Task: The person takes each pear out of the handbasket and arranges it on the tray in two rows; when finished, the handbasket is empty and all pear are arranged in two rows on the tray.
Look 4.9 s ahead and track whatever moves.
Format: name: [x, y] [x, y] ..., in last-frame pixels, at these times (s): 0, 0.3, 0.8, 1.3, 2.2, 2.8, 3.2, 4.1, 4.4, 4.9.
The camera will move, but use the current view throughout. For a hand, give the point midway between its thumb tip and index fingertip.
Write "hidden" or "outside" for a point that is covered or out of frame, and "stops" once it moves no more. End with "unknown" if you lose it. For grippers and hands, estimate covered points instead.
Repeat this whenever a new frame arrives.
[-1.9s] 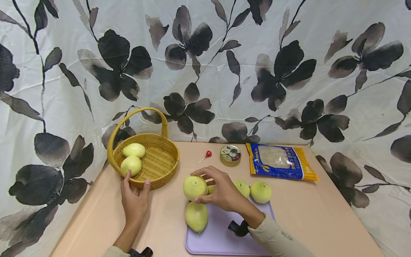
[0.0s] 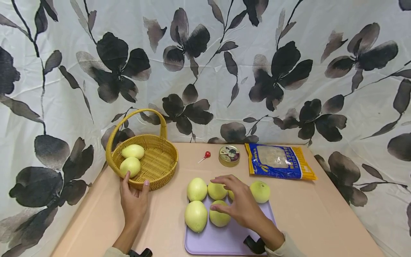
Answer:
pale yellow-green pear: [130, 167] [130, 167] [130, 167] [130, 167] [128, 168] [141, 170] [148, 169] [165, 168] [181, 172] [215, 184]
right hand: [210, 196] [197, 178] [164, 157] [138, 154] [121, 168] [135, 171] [141, 170] [158, 167] [176, 171] [212, 181]

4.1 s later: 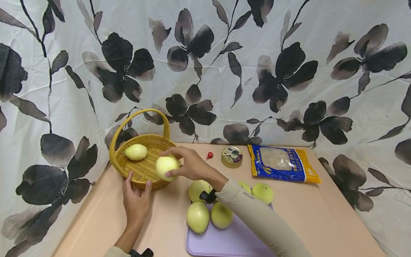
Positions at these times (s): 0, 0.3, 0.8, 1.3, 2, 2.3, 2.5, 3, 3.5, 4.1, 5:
pale yellow-green pear: [168, 168] [184, 172] [218, 185] [243, 201] [241, 216] stops
right hand: [161, 167] [179, 171] [215, 182] [241, 201] [237, 216] [239, 213] [238, 205] [215, 180] [180, 154] [141, 139] [127, 141]

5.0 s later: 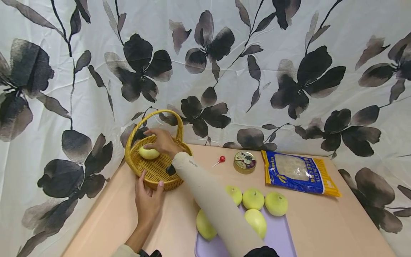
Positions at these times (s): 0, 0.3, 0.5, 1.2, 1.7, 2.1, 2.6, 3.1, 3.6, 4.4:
oval pale yellow-green pear: [149, 152] [148, 151] [148, 152] [152, 160] [154, 153] [161, 155] [173, 163] [196, 176] [222, 193] [274, 216]
right hand: [141, 140] [142, 151] [143, 154] [146, 162] [148, 156] [155, 157] [167, 166] [189, 180] [216, 195] [268, 215]

